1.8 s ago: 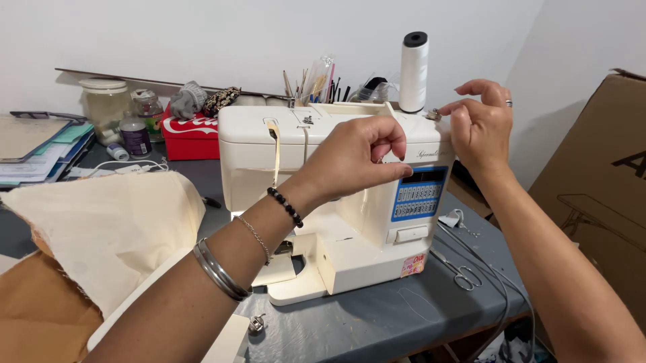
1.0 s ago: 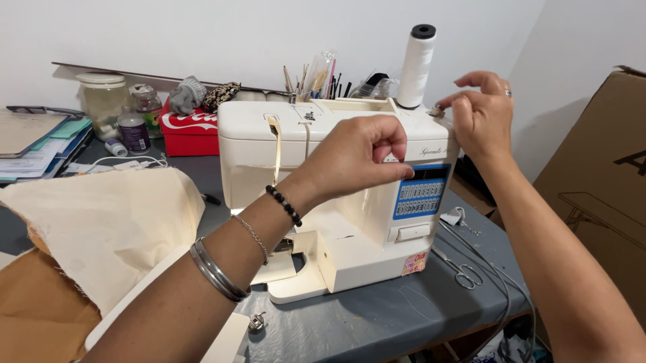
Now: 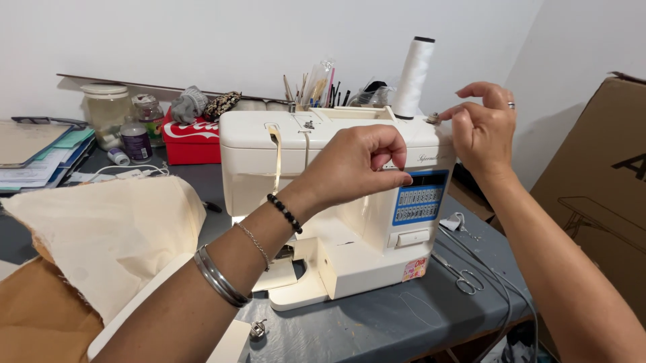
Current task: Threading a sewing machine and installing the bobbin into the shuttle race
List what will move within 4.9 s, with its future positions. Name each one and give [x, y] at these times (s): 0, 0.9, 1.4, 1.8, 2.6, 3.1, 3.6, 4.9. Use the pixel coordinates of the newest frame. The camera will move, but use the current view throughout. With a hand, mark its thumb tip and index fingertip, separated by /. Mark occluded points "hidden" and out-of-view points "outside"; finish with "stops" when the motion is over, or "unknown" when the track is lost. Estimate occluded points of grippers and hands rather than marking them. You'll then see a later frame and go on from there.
left hand: [404, 180]/[400, 167] [405, 177]/[403, 163] [405, 177]/[403, 162] [409, 171]/[403, 148] [416, 179]/[407, 168] [416, 184]/[404, 174] [415, 181]/[405, 171] [415, 179]/[408, 164]

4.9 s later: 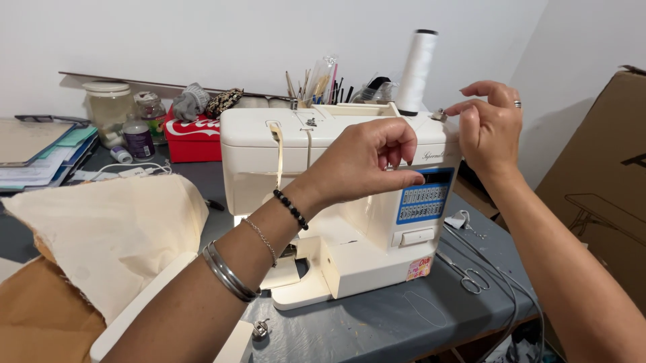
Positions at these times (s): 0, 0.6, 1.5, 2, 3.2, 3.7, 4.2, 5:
left hand: [417, 178]/[410, 161] [417, 180]/[413, 163] [423, 174]/[423, 153] [421, 179]/[421, 164] [424, 182]/[424, 169] [424, 181]/[424, 167] stops
right hand: [470, 110]/[451, 116] [459, 108]/[438, 113] [459, 108]/[440, 112] [458, 102]/[439, 107] [457, 108]/[439, 113] [460, 102]/[442, 106] [465, 103]/[448, 109] [461, 103]/[441, 106]

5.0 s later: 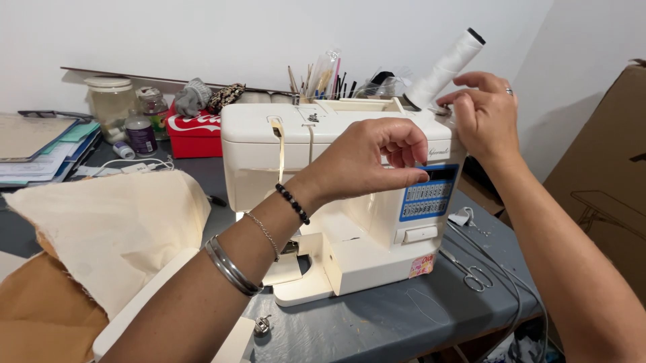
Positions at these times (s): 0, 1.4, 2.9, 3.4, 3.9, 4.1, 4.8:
small metal bobbin with white thread: [444, 111] hidden hidden hidden hidden outside outside
metal bobbin case: [262, 325] [262, 325] [262, 325] [262, 325] [262, 325] [262, 325] outside
left hand: [424, 177]/[424, 161] outside [284, 254]/[273, 238] [280, 259]/[284, 264] outside/[198, 328] outside [269, 354]/[275, 360]

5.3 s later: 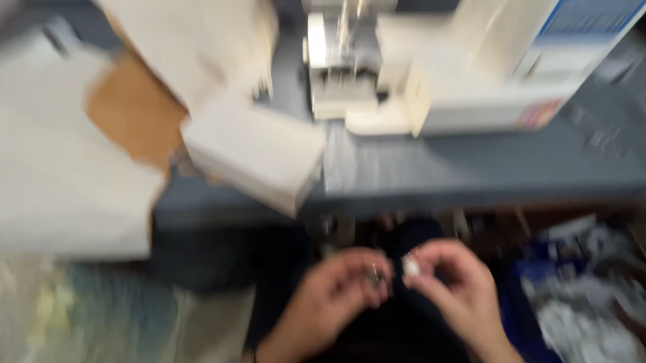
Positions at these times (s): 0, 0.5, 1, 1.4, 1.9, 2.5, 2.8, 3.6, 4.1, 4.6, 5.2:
small metal bobbin with white thread: [411, 266] [385, 299] [373, 283] hidden hidden hidden hidden hidden hidden hidden hidden
metal bobbin case: [374, 275] [371, 295] [373, 283] [360, 280] [361, 288] [368, 290] [346, 279] hidden hidden [370, 72] [358, 74]
left hand: [377, 294]/[386, 277] [370, 307]/[378, 276] [372, 292]/[380, 275] [368, 292]/[369, 268] [365, 294]/[368, 278] [370, 298]/[371, 282] [348, 282]/[348, 269] [287, 143]/[296, 136] [358, 96]/[360, 89] [358, 83]/[353, 87] [350, 80]/[350, 72]
right hand: [412, 279]/[419, 266] [389, 306]/[387, 289] [398, 293]/[399, 264] [390, 292]/[386, 283] [379, 317]/[379, 317] [401, 300]/[398, 306] [392, 316]/[388, 324] [443, 127]/[451, 109] [450, 121]/[464, 91] [451, 123]/[463, 92] [436, 120]/[449, 89]

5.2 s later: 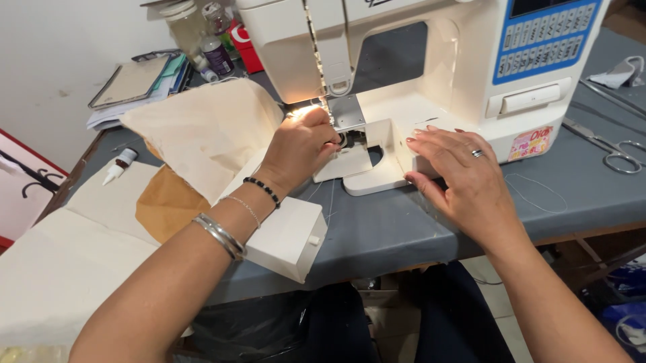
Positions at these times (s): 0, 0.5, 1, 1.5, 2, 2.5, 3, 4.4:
left hand: [335, 148]/[332, 142] [333, 140]/[316, 116] [331, 139]/[320, 121] [290, 152]/[309, 120] [336, 177]/[343, 173] [300, 144]/[310, 144] [304, 138]/[303, 147] [356, 134]/[341, 147]
right hand: [404, 172]/[407, 144] [408, 174]/[409, 147] [412, 175]/[414, 146] [405, 174]/[405, 148] [327, 147]/[332, 125] [344, 158]/[340, 159] [366, 190]/[363, 192] [523, 257]/[503, 248]

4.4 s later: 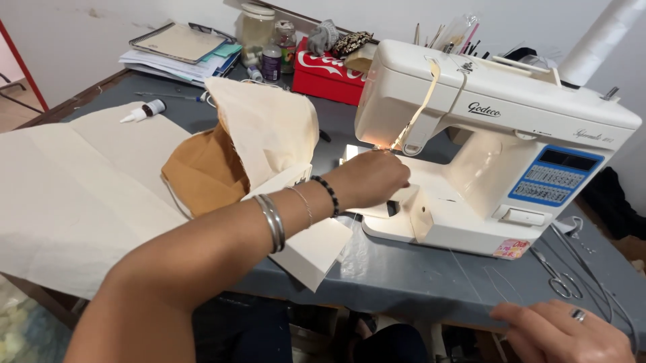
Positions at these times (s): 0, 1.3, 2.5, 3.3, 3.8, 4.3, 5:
left hand: [403, 184]/[387, 189] [456, 30]/[451, 32] outside [438, 39]/[442, 40] [457, 31]/[461, 37] [494, 56]/[476, 63] [423, 48]/[406, 57]
right hand: [508, 324]/[493, 313] [506, 46]/[498, 19] [493, 33]/[497, 42] [472, 40]/[470, 36] [478, 42]/[464, 32] [497, 64]/[483, 60] [494, 67]/[472, 66]

